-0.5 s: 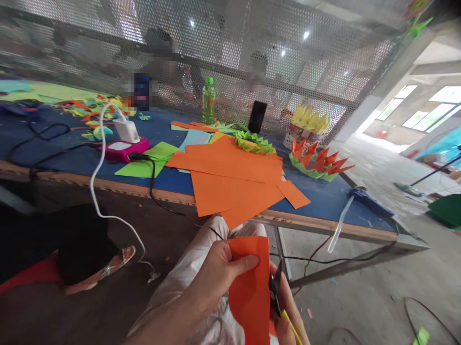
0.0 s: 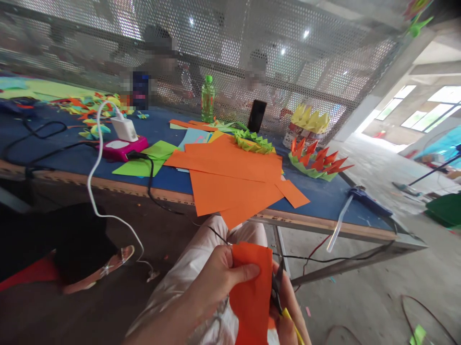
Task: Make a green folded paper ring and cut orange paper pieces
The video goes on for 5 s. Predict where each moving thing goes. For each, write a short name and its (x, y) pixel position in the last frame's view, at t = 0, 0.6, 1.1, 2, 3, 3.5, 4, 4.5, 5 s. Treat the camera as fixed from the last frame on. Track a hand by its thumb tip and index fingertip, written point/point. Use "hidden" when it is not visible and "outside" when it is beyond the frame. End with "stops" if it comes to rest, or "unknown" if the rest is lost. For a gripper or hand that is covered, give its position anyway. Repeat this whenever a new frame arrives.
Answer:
scissors with red and yellow handles: (279, 299) (295, 286) (294, 190) (290, 190) stops
wide orange paper strip: (251, 292) (248, 295) (234, 288) (217, 222) (218, 183) (219, 171) (216, 180) (217, 167) (219, 163)
orange paper strip: hidden hidden hidden (276, 239) (221, 95) (206, 123) stops
left hand: (268, 266)/(271, 263) (262, 266)/(259, 270) (246, 251)/(249, 247) (198, 163)/(200, 157) unknown
right hand: (290, 315)/(263, 262) (293, 283)/(282, 253) (293, 190)/(296, 186) (285, 228)/(271, 232) (204, 109)/(204, 104) (214, 124)/(213, 132) (253, 189)/(255, 194) (247, 171)/(250, 167) (256, 163)/(255, 166)

